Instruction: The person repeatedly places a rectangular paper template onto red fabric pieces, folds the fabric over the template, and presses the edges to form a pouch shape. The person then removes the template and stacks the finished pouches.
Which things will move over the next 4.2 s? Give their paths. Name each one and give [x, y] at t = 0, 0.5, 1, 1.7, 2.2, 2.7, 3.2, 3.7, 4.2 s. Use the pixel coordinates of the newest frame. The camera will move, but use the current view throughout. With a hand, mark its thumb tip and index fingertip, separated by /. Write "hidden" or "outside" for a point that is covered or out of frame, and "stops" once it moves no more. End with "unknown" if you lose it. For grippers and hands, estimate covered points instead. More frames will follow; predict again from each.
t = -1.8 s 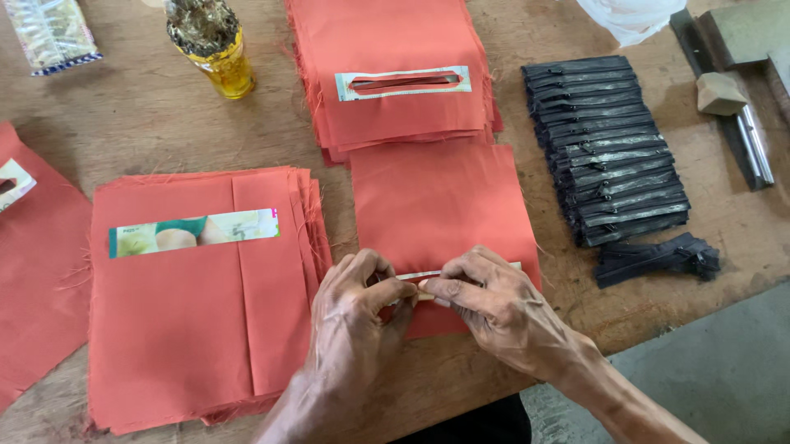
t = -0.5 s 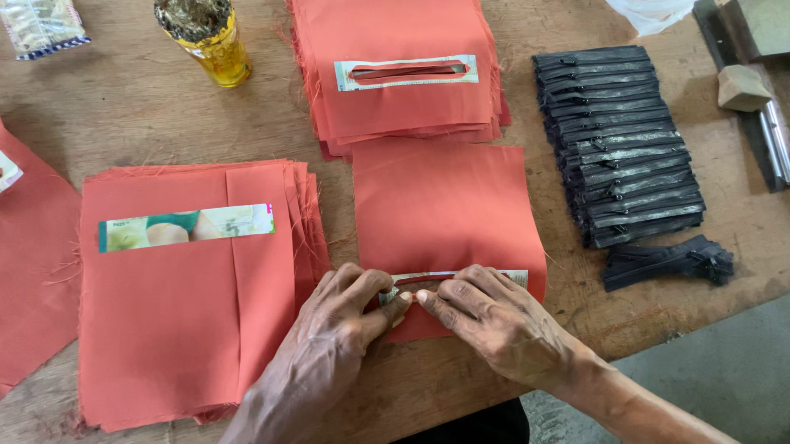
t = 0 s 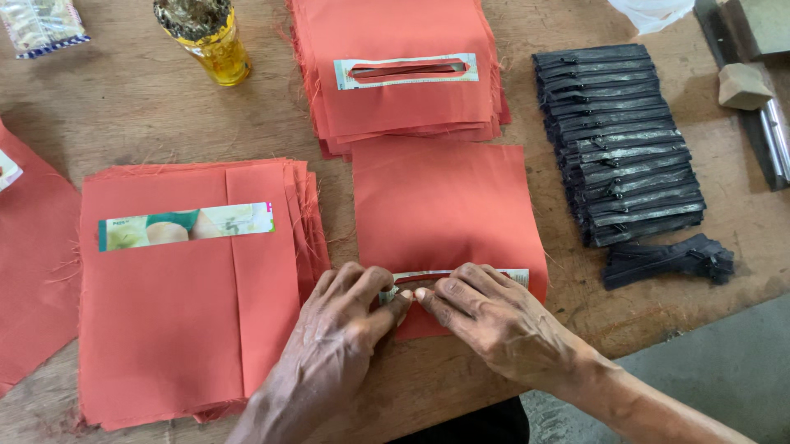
red fabric piece with paper-framed slot: [447, 236] [444, 234] [443, 235] [444, 238] [442, 240] [436, 240] [432, 240] [428, 243] [414, 243]
left hand: [393, 320]/[406, 297] [389, 302]/[396, 280] [388, 350]/[416, 293] [407, 354]/[425, 289] [404, 344]/[421, 285] [396, 354]/[416, 290] [363, 352]/[385, 298] [478, 421]/[476, 400] [454, 330]/[442, 287]
right hand: [455, 325]/[425, 290] [449, 323]/[425, 289] [471, 324]/[444, 288] [477, 324]/[447, 288] [494, 326]/[465, 287] [511, 325]/[482, 288] [518, 309]/[508, 286] [505, 293]/[519, 268] [529, 306]/[525, 290]

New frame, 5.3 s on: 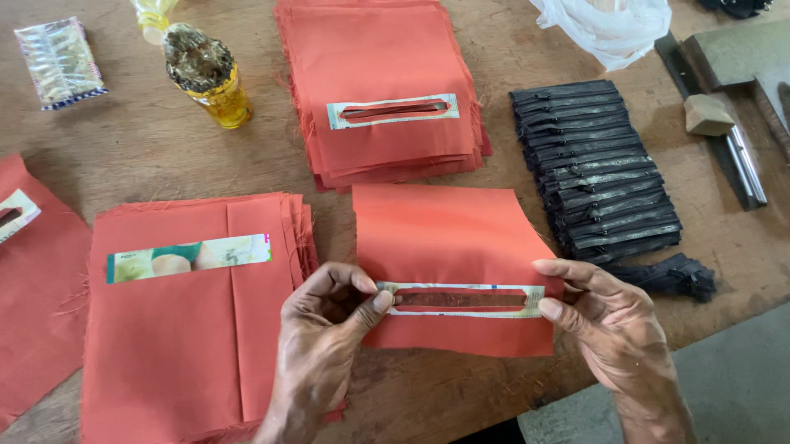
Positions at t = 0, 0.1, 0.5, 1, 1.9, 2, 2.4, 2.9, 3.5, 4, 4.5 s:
red fabric piece with paper-framed slot: [452, 269] [454, 268] [458, 278] [451, 279] [451, 270] [440, 273] [419, 269] [412, 274] [410, 270] [407, 276] [400, 280]
left hand: [384, 298]/[370, 288] [385, 303]/[376, 294] [397, 317]/[397, 298] [393, 319]/[376, 292] [394, 312]/[363, 265] [390, 304]/[359, 261] [359, 301]/[326, 269] [362, 309]/[326, 262] [357, 307]/[322, 251] [351, 304]/[319, 248] [346, 313]/[315, 252]
right hand: [550, 307]/[544, 269] [555, 307]/[551, 269] [549, 309]/[544, 272] [547, 320]/[541, 283] [542, 315]/[538, 278] [545, 310]/[531, 277] [523, 319]/[513, 260] [472, 321]/[482, 251] [489, 312]/[493, 256] [490, 307]/[487, 263] [482, 315]/[483, 269]

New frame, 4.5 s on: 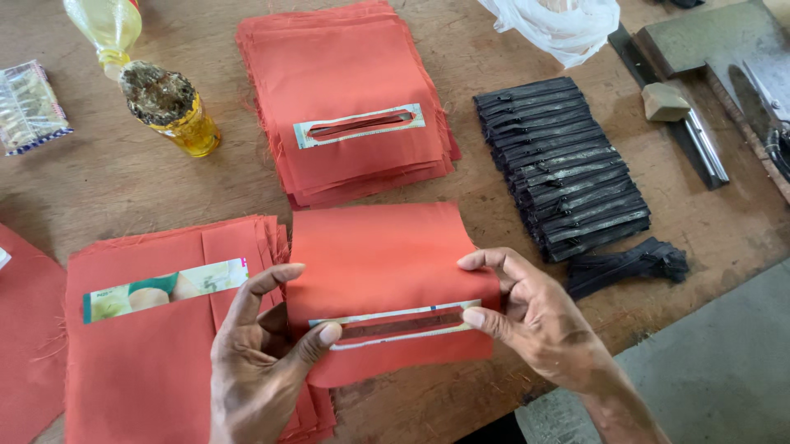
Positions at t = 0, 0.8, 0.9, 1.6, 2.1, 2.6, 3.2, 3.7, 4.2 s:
red fabric piece with paper-framed slot: [388, 289] [378, 283] [379, 281] [397, 288] [386, 285] [402, 294] [417, 289] [397, 280] [428, 296]
left hand: [334, 328]/[298, 270] [407, 321]/[382, 284] [409, 318]/[374, 287] [350, 300]/[343, 280] [432, 335]/[406, 283] [389, 304]/[371, 300] [311, 285]/[329, 269] [431, 323]/[415, 290] [366, 299]/[353, 257]
right hand: [468, 316]/[466, 270] [449, 330]/[461, 288] [448, 331]/[458, 291] [472, 326]/[478, 292] [447, 336]/[458, 296] [478, 336]/[481, 304] [501, 317]/[504, 285] [455, 336]/[463, 302] [514, 329]/[503, 303]

